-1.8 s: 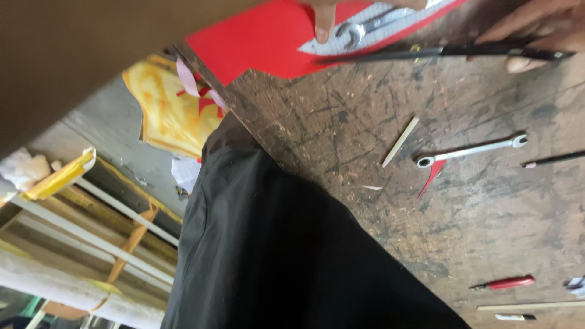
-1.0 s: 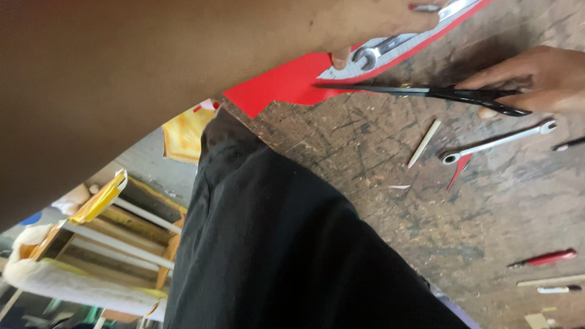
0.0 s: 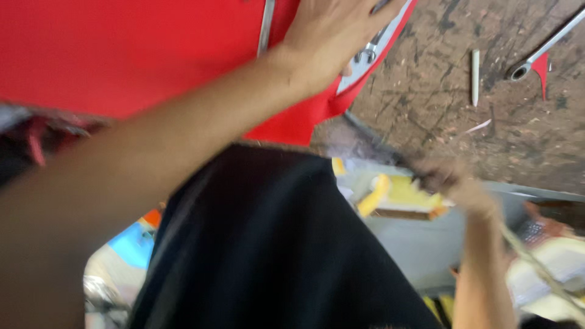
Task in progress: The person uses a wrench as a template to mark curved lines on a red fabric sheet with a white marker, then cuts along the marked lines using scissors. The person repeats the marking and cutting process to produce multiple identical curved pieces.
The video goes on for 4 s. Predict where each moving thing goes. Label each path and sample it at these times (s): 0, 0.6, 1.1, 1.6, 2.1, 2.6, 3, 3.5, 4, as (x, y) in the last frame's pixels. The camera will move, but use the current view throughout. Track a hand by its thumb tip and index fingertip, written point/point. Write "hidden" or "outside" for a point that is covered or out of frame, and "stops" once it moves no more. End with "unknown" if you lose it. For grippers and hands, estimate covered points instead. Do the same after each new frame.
black tailor scissors: (388, 154) (286, 187) (287, 194) (285, 180) (256, 173) (227, 173) (230, 176) (240, 163) (235, 164)
large red fabric sheet: (137, 55) (132, 14) outside outside outside outside outside outside outside
curved paper template: (370, 57) (368, 78) stops
left hand: (332, 60)/outside (333, 123)/(358, 96) (325, 113)/(356, 89) (296, 102)/(311, 94) (314, 102)/(329, 91) (302, 117)/(334, 102) (303, 122)/(320, 117) (310, 112)/(305, 100) (305, 105)/(314, 95)
right hand: (433, 192)/(416, 168) (280, 211)/(286, 190) (276, 233)/(282, 215) (276, 217)/(278, 198) (241, 194)/(242, 176) (204, 187)/(228, 174) (205, 195)/(230, 181) (209, 196)/(222, 179) (215, 181)/(229, 164)

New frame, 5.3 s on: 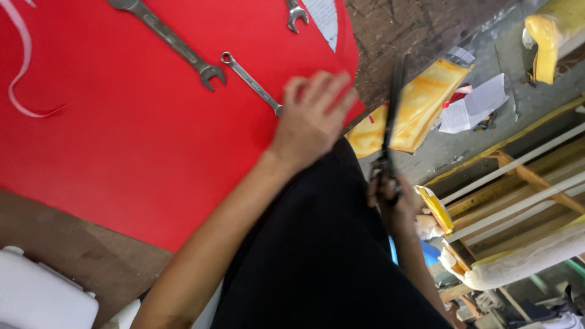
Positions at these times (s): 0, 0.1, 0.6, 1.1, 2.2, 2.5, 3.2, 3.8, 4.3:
black tailor scissors: (388, 137) (410, 132) (419, 101) (394, 136) (375, 117) (375, 116) (369, 110) (364, 112) (361, 110)
large red fabric sheet: (146, 128) (145, 131) (147, 132) (169, 153) (180, 161) (185, 161) (170, 152) (152, 137) (146, 135)
left hand: (339, 119)/(350, 92) (351, 127)/(365, 106) (347, 84)/(361, 40) (330, 102)/(322, 74) (330, 104)/(319, 73) (329, 107)/(317, 74) (303, 24)/outside outside outside
right hand: (392, 179)/(374, 166) (411, 172)/(394, 157) (428, 143)/(411, 131) (416, 174)/(406, 156) (394, 158)/(385, 138) (394, 157)/(385, 138) (392, 152)/(383, 133) (386, 153)/(379, 134) (385, 154)/(377, 135)

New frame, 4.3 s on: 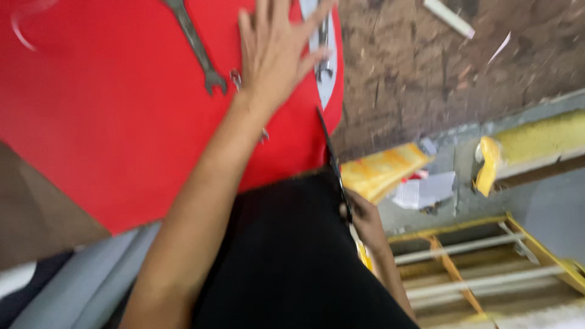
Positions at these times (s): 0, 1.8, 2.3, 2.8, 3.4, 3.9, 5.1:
black tailor scissors: (334, 163) (328, 140) (325, 131) (324, 121) (320, 103) (319, 95) (313, 63)
large red fabric sheet: (137, 114) hidden hidden (127, 111) (114, 91) (106, 85) (103, 56)
right hand: (340, 207)/(339, 188) (334, 185)/(330, 169) (330, 175)/(326, 160) (327, 165)/(324, 151) (326, 152)/(322, 137) (324, 145)/(320, 130) (317, 114)/(315, 98)

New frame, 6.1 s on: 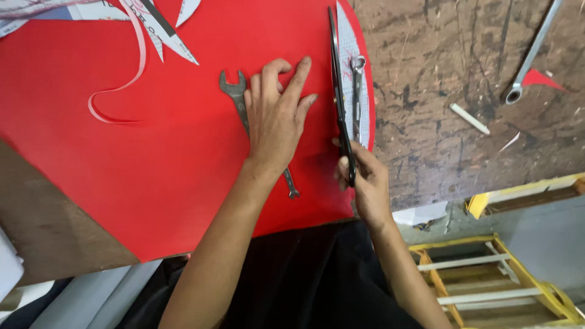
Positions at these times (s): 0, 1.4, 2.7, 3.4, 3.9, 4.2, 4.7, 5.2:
black tailor scissors: (341, 114) (425, 151) (322, 223) (310, 224) (311, 222) (313, 217) (315, 218) (319, 216)
large red fabric sheet: (174, 146) (178, 143) (152, 137) stops
curved paper template: (354, 78) (354, 78) (349, 120) (347, 143) (349, 146) (348, 153) (348, 166) (349, 165)
curved red fabric piece: hidden (371, 116) (363, 165) (358, 177) (359, 178) (357, 181) stops
left hand: (313, 98)/(308, 59) (330, 156)/(306, 114) (330, 172)/(351, 170) (327, 172)/(346, 170) stops
right hand: (340, 160)/(337, 144) (403, 192)/(397, 184) (307, 262)/(304, 242) (297, 265)/(290, 238) (294, 258)/(292, 233) (292, 252)/(293, 231) (293, 253)/(295, 232) (296, 252)/(298, 232)

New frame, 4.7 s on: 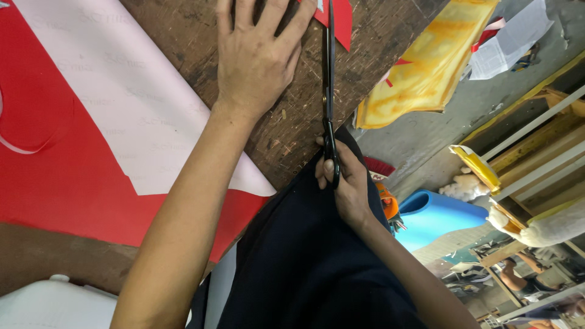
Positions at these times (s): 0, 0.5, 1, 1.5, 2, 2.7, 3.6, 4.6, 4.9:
black tailor scissors: (328, 105) (330, 100) (335, 95) (344, 82) (347, 62) (386, 75) outside outside outside
curved paper template: (320, 5) outside outside outside outside outside outside outside outside
curved red fabric piece: (336, 18) (332, 11) (328, 2) (324, 1) outside outside outside outside outside
left hand: (288, 38)/(305, 1) (292, 38)/(306, 2) (294, 38)/outside (292, 35)/outside (294, 35)/outside (297, 36)/outside outside outside outside
right hand: (325, 161)/(320, 140) (328, 158)/(322, 137) (334, 152)/(330, 132) (347, 141)/(343, 122) (354, 128)/(351, 108) (386, 129)/(383, 112) outside outside outside

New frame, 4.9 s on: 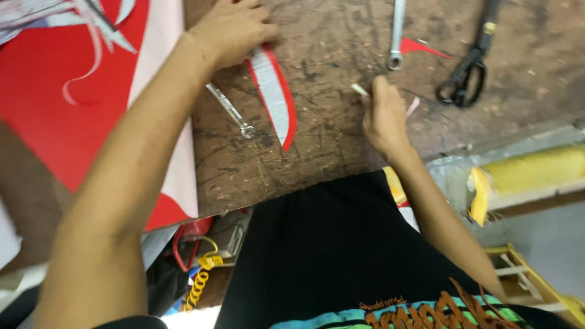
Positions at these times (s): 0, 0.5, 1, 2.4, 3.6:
curved paper template: (271, 91) (279, 34) (266, 57) (262, 89) (257, 89)
curved red fabric piece: (284, 90) outside (288, 46) (315, 60) (325, 74)
white marker stick: (361, 91) (388, 123) (361, 141) (330, 60) (344, 97)
left hand: (253, 48)/(269, 42) (282, 48)/(266, 22) (281, 80)/(253, 55) (291, 138)/(287, 92) (331, 122)/(321, 60)
right hand: (366, 97)/(371, 93) (386, 123)/(385, 113) (354, 134)/(356, 134) (318, 75)/(324, 30) (336, 90)/(333, 87)

